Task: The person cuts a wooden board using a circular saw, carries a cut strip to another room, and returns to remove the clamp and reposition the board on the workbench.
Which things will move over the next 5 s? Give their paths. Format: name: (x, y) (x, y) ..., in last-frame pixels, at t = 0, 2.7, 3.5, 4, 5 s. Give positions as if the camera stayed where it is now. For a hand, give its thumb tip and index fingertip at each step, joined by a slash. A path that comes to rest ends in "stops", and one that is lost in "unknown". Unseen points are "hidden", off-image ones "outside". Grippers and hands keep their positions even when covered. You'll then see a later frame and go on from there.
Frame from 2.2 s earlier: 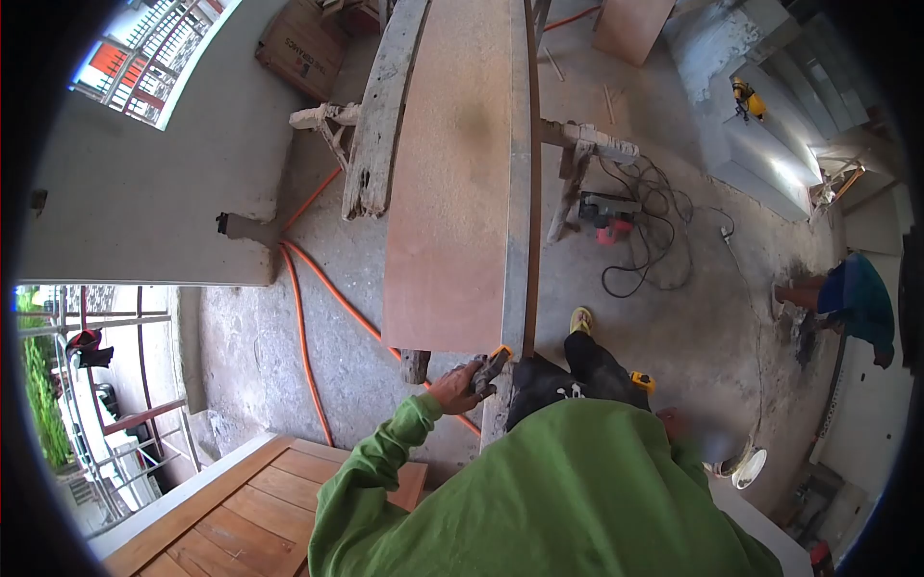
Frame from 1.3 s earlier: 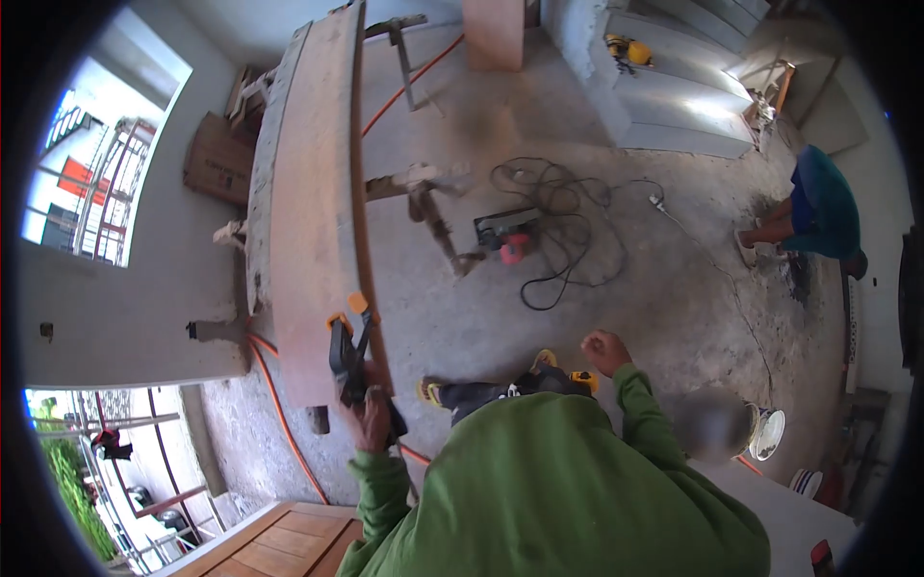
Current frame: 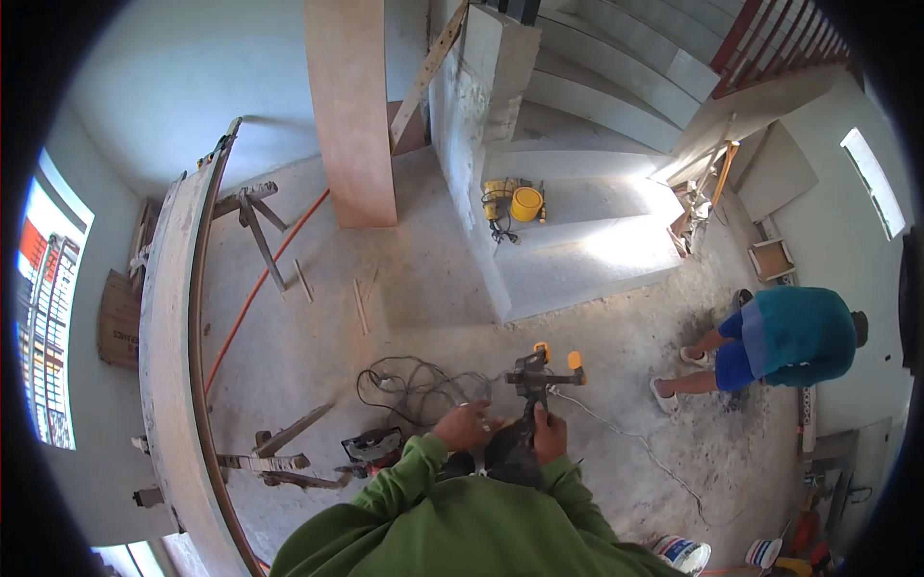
black and orange bar clamp: (537, 381) (364, 153) stops
long metal straightedge: (191, 339) (191, 339) (191, 339) (191, 339) (201, 267)
long reddish plywood board: (349, 94) (349, 10) (356, 48) (347, 46) (357, 55)
left hand: (496, 426)/(489, 405) (318, 278)/(313, 289) (311, 203)/(303, 217) (271, 213)/(260, 222) (193, 340)/(182, 346)
right hand: (538, 404)/(529, 426) (384, 2)/outside outside outside outside

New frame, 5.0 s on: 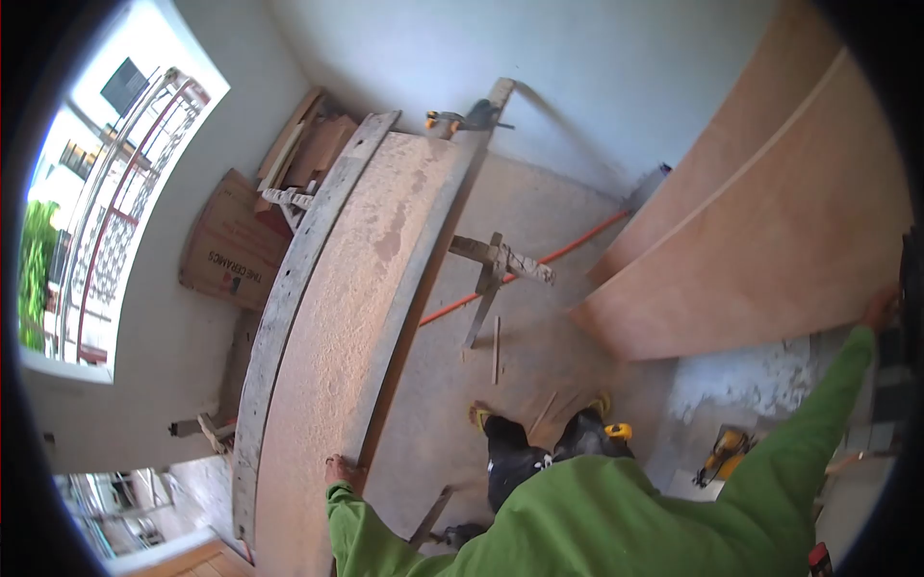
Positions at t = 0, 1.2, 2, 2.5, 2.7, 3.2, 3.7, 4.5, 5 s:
long metal straightedge: (393, 339) (643, 212) (649, 95) (657, 59) (665, 54) (671, 30) (688, 30) hidden hidden
long reddish plywood board: (780, 252) (845, 208) (843, 181) (809, 174) (811, 170) (836, 131) (832, 124) (799, 242) (791, 255)
left hand: (364, 470)/(341, 461) (631, 322)/(620, 317) (663, 109)/(643, 106) (672, 54)/(652, 48) (675, 64)/(657, 55) (665, 83)/(650, 73) (681, 92)/(656, 82) (829, 218)/(777, 158) (799, 305)/(744, 227)
right hand: (892, 283)/(893, 283) (878, 241)/(873, 237) (881, 243)/(875, 241) (886, 263)/(880, 268) (888, 261)/(879, 261) (872, 276)/(874, 284) (863, 268)/(873, 269) (782, 323)/(764, 312) (672, 390)/(657, 393)

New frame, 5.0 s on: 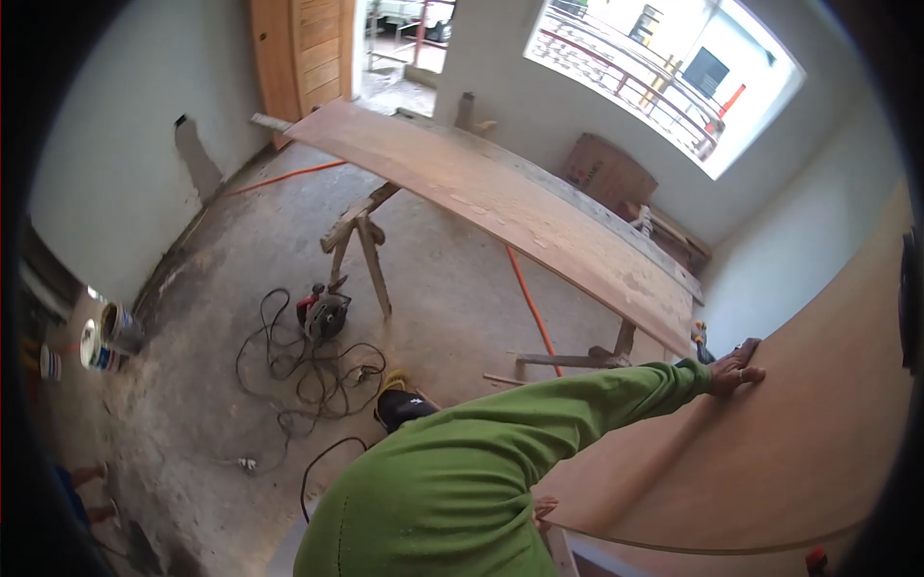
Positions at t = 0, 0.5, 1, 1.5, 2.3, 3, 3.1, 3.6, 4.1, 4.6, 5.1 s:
long reddish plywood board: (751, 454) (612, 244) (394, 219) (395, 237) (459, 213) (463, 237) (467, 243) (483, 236) (491, 202) (499, 189) (518, 201)
left hand: (762, 376)/(765, 344) (622, 262)/(594, 167) (339, 155)/(334, 152) (272, 115)/(279, 126) (313, 146)/(322, 148) (331, 186)/(337, 191) (322, 191)/(325, 196) (343, 179)/(351, 198) (381, 169)/(389, 186) (405, 152)/(403, 166) (400, 160)/(400, 171)
right hand: (554, 478)/(544, 469) (537, 453)/(532, 438) (493, 437)/(490, 424) (452, 364)/(453, 359) (519, 279)/(522, 282) (525, 292)/(520, 292) (524, 303)/(518, 303) (533, 290)/(520, 316) (560, 263)/(546, 286) (569, 242)/(561, 267) (563, 239)/(554, 260)

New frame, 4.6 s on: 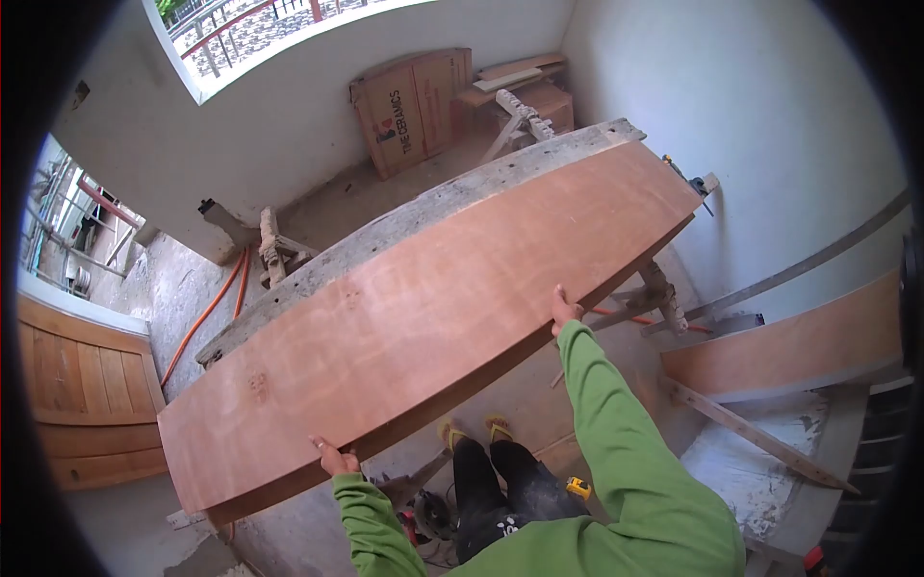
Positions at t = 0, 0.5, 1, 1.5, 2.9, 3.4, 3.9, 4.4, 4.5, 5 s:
long reddish plywood board: (426, 325) (457, 306) (469, 301) (453, 321) (565, 245) (592, 229) (594, 228) (610, 218) (609, 223) (614, 213)
left hand: (308, 436)/(321, 432) (314, 440)/(322, 433) (322, 449)/(336, 445) (335, 451)/(351, 451) (535, 194)/(521, 183) (571, 188)/(558, 187) (568, 189)/(553, 186) (608, 172)/(593, 166) stops
right hand: (559, 282)/(568, 304) (558, 294)/(560, 311) (557, 305)/(561, 323) (562, 305)/(560, 327) (621, 277)/(616, 293) (616, 280)/(614, 295) (622, 272)/(618, 288) (623, 275)/(618, 285) (623, 274)/(616, 284) (629, 265)/(627, 280)

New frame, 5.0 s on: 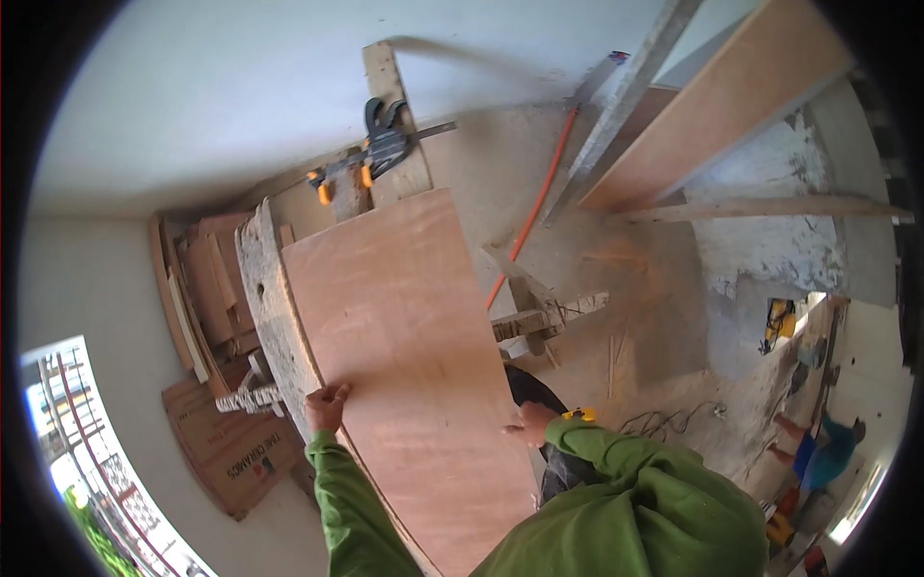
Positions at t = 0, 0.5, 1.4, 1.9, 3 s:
long reddish plywood board: (419, 404) (417, 391) (408, 363) (407, 359) (405, 347)
left hand: (347, 389)/(337, 393) (291, 248)/(286, 257) (300, 239)/(298, 243) (299, 234)/(298, 242) (282, 233)/(292, 239)
right hand: (504, 426)/(519, 426) (439, 186)/(445, 178) (430, 179)/(443, 191) (437, 171)/(448, 189) (450, 166)/(448, 188)

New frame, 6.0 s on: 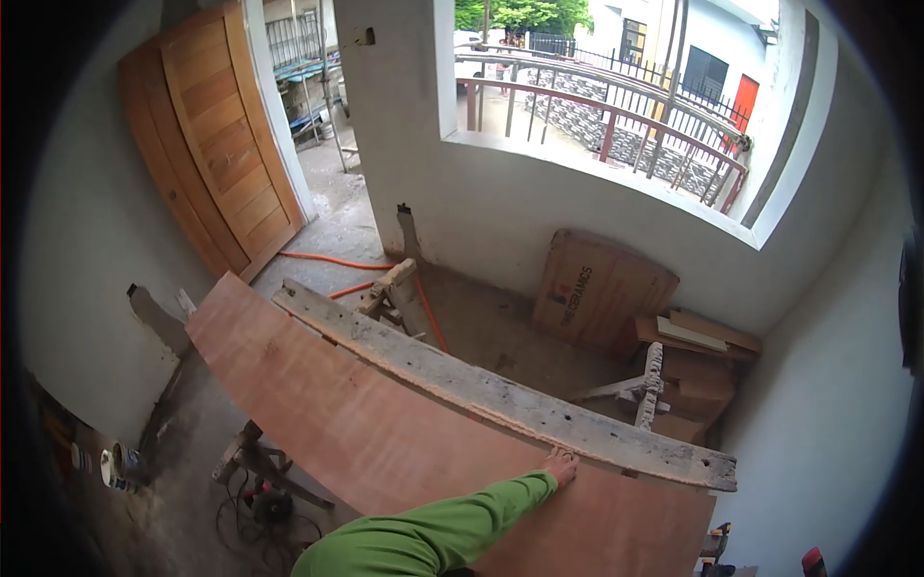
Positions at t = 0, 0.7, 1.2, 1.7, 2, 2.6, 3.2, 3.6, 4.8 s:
long reddish plywood board: (419, 454) (298, 375) stops
left hand: (569, 477)/(573, 459) (284, 563)/(273, 546) outside outside outside outside outside (140, 507)/(143, 510) (178, 310)/(180, 311)
right hand: (572, 575)/(566, 575) (460, 563)/(465, 556) outside (378, 561)/(386, 562) (328, 530)/(336, 529) (243, 548)/(251, 549) (207, 502)/(214, 502) (141, 422)/(147, 427) (176, 409)/(177, 414)

